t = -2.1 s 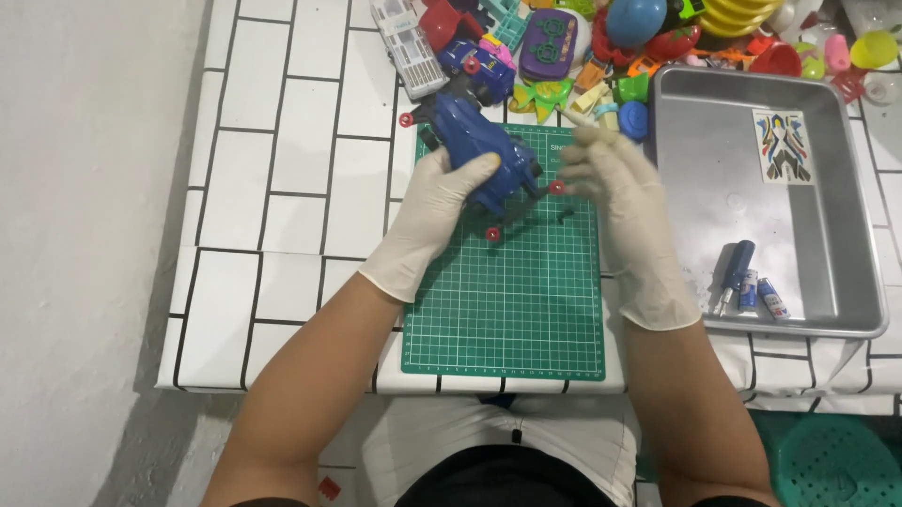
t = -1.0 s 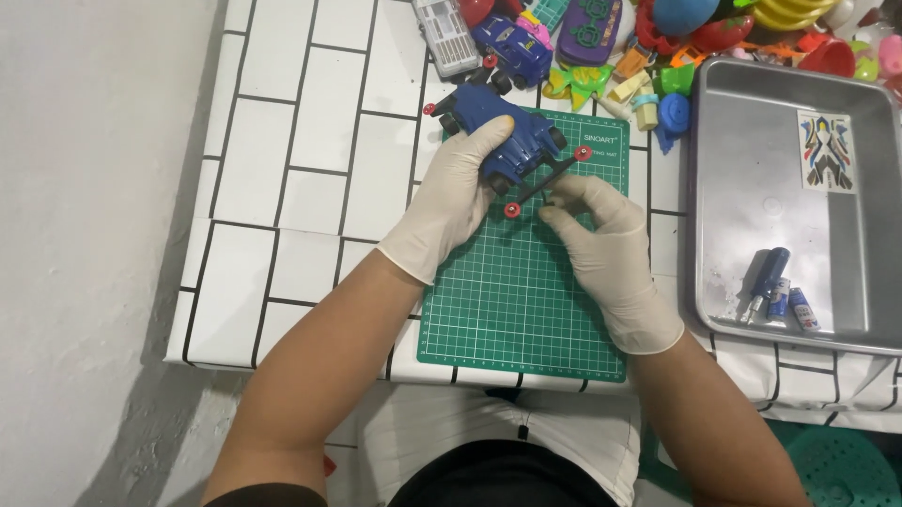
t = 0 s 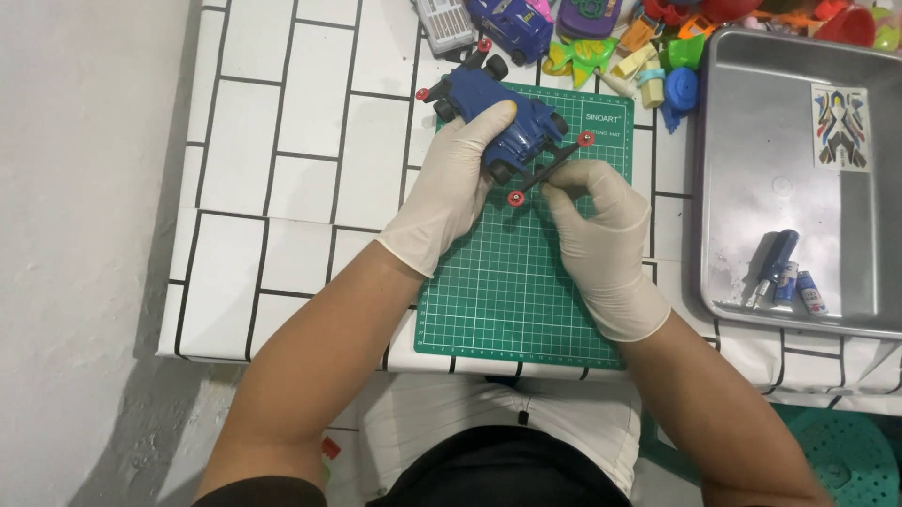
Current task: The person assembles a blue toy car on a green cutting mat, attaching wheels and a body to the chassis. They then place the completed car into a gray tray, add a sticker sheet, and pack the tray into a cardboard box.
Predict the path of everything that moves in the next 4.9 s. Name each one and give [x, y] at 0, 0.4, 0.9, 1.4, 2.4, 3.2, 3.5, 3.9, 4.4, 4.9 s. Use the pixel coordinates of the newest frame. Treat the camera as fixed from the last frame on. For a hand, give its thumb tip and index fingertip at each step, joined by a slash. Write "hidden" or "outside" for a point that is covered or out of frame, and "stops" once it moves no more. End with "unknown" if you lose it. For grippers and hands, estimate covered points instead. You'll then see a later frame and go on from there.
blue toy car: [500, 121] [501, 122] [500, 122] [503, 124] [504, 134] [510, 142] [511, 144] [511, 140] [514, 144] [549, 173]
left hand: [534, 95]/[514, 94] [535, 98]/[514, 100] [533, 101]/[511, 101] [532, 103]/[511, 105] [530, 108]/[520, 115] [530, 118]/[529, 125] [533, 121]/[531, 128] [531, 119]/[528, 124] [557, 134]/[550, 138] [594, 218]/[572, 180]
right hand: [550, 186]/[553, 178] [550, 181]/[563, 148] [551, 176]/[554, 150] [560, 169]/[563, 150] [551, 133]/[555, 146] [522, 165]/[552, 160] [528, 175]/[552, 169] [535, 185]/[550, 168] [505, 229]/[531, 188] [565, 224]/[579, 185]

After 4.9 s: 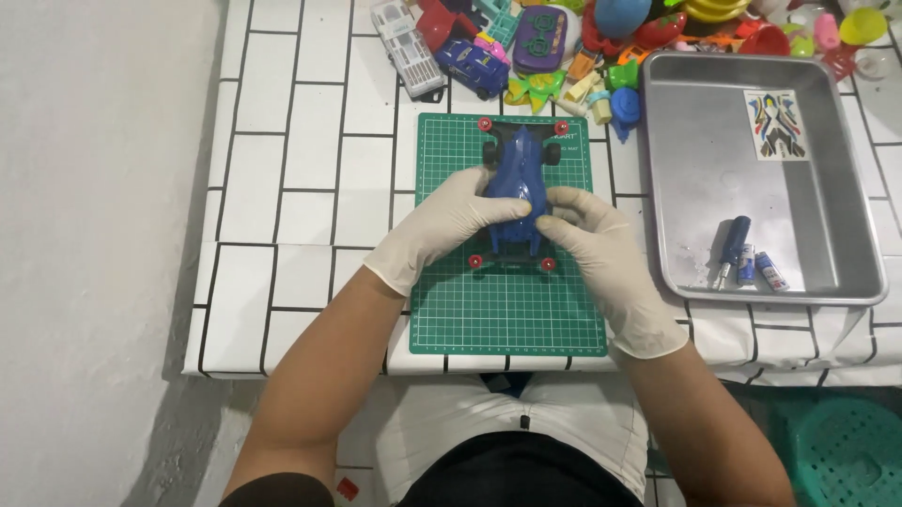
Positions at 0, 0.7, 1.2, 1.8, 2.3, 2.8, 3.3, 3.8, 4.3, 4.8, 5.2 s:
blue toy car: [517, 186] [517, 196] [508, 198] [511, 198] [510, 210] stops
open gray cardboard box: hidden hidden hidden outside outside outside outside [651, 86] [348, 155] [348, 210] [348, 209]
left hand: [548, 214]/[532, 187] [526, 216]/[502, 187] [515, 210]/[489, 192] [516, 200]/[489, 174] [528, 219]/[515, 176] [520, 200]/[511, 168] [513, 203]/[507, 182] [550, 166]/[504, 129] [293, 210]/[281, 206] [287, 252]/[277, 242] [293, 251]/[277, 236]
right hand: [529, 224]/[541, 192] [528, 224]/[542, 203] [525, 218]/[534, 205] [542, 217]/[553, 198] outside outside outside [646, 240]/[639, 240] [452, 273]/[435, 255] [554, 258]/[554, 223] [552, 258]/[555, 219]

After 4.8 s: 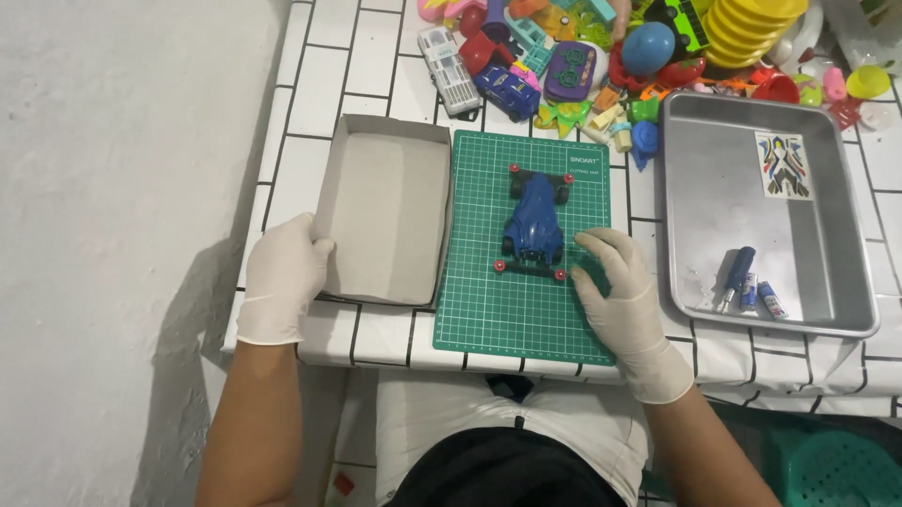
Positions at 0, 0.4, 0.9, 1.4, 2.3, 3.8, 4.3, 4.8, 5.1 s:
blue toy car: [534, 221] [534, 221] [534, 221] [534, 221] [537, 221] [371, 192] stops
left hand: [327, 245]/[317, 235] [335, 245]/[319, 230] [390, 229]/[355, 179] [523, 286]/[509, 207] [517, 276]/[507, 217] [357, 251]/[349, 191] [354, 248]/[345, 182] [622, 199]/[640, 130] [760, 212]/[788, 153]
right hand: [574, 269]/[577, 237] [571, 269]/[578, 234] [569, 272]/[582, 229] [536, 292]/[564, 226] [538, 278]/[563, 225] [373, 250]/[398, 198] [388, 250]/[412, 191] [727, 202]/[753, 144] [787, 206]/[827, 141]

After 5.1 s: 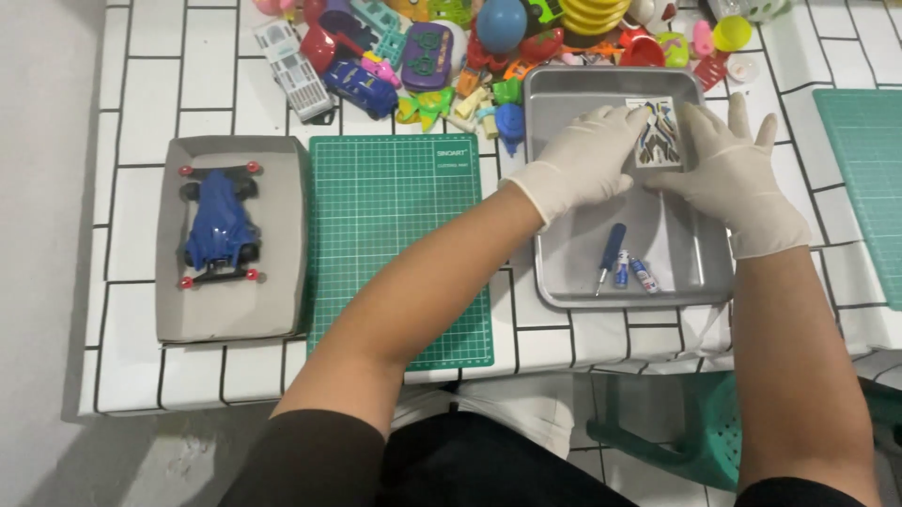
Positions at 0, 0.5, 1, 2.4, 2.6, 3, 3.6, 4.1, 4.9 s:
blue toy car: [218, 223] [218, 223] [218, 223] [218, 223] [218, 223] [218, 223] [218, 223] [218, 223] [234, 117]
open gray cardboard box: [233, 239] [233, 239] [233, 239] [233, 239] [233, 239] [233, 239] [233, 237] [233, 240] [268, 139]
colorful sticker sheet: [655, 132] [657, 133] [664, 133] [463, 171] [297, 216] [268, 231] [268, 241] [268, 241] [326, 151]
left hand: [624, 184]/[641, 120] [639, 179]/[643, 95] [639, 175]/[664, 87] [436, 180]/[436, 122] [278, 224]/[254, 159] [248, 226]/[238, 192] [179, 246]/[157, 231] [180, 256]/[172, 250] [167, 156]/[165, 184]
right hand: [641, 177]/[676, 104] [633, 173]/[659, 98] [635, 177]/[661, 96] [519, 203]/[560, 125] [340, 281]/[333, 207] [304, 272]/[291, 228] [303, 260]/[331, 255] [280, 262]/[323, 271] [368, 187]/[390, 211]

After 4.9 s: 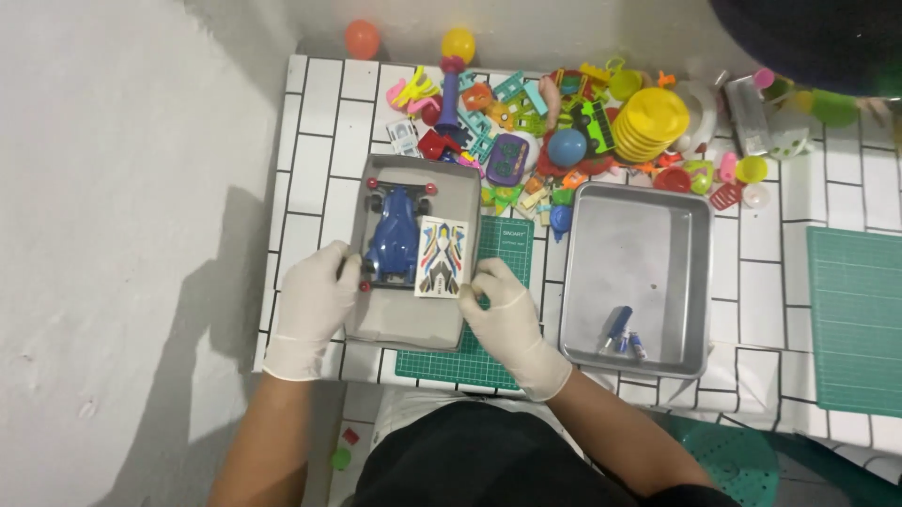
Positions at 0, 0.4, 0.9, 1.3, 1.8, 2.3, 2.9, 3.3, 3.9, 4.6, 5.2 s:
blue toy car: [395, 237] [452, 258] [462, 307] [510, 307] [648, 323] [809, 398] outside outside outside outside outside
open gray cardboard box: [413, 253] [475, 264] [486, 280] [534, 298] [657, 368] [787, 444] outside outside outside outside outside
colorful sticker sheet: [443, 258] [503, 272] [511, 283] [552, 296] [667, 334] [810, 419] outside outside outside outside outside
left hand: [357, 259]/[350, 271] [406, 267]/[401, 283] [438, 269]/[425, 247] [499, 281]/[482, 265] [621, 334]/[597, 301] [770, 425]/[770, 360] outside outside outside outside outside
right hand: [466, 288]/[477, 304] [525, 307]/[540, 308] [538, 311]/[554, 284] [571, 328]/[582, 308] [695, 410]/[704, 382] [784, 502]/[809, 489] outside outside outside outside outside

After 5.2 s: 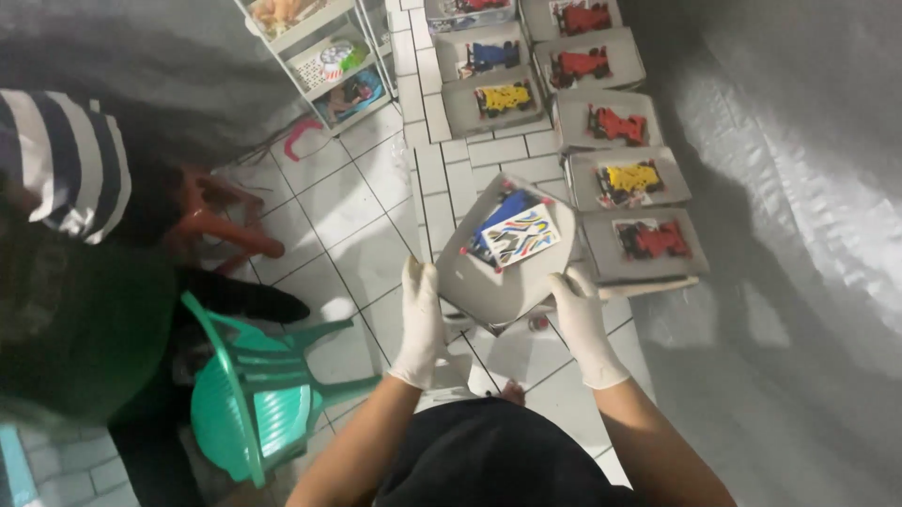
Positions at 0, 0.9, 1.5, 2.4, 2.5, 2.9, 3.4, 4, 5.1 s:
blue toy car: [500, 225] [461, 33] [465, 30] [472, 34] [472, 34] [472, 34] hidden hidden hidden
open gray cardboard box: [507, 251] [474, 41] [480, 37] [478, 37] [478, 37] [478, 37] hidden hidden hidden
colorful sticker sheet: [521, 235] [455, 52] [462, 48] [460, 46] [460, 46] [460, 46] hidden hidden hidden
left hand: [425, 263]/[405, 255] [430, 75]/[424, 51] [440, 78]/[434, 57] [392, 247]/[383, 249] [396, 267]/[388, 269] [397, 387]/[405, 389] outside outside outside
right hand: [550, 276]/[551, 274] [481, 81]/[486, 91] [478, 62]/[482, 76] [470, 233]/[472, 216] [477, 253]/[475, 238] [469, 342]/[478, 341] outside outside outside

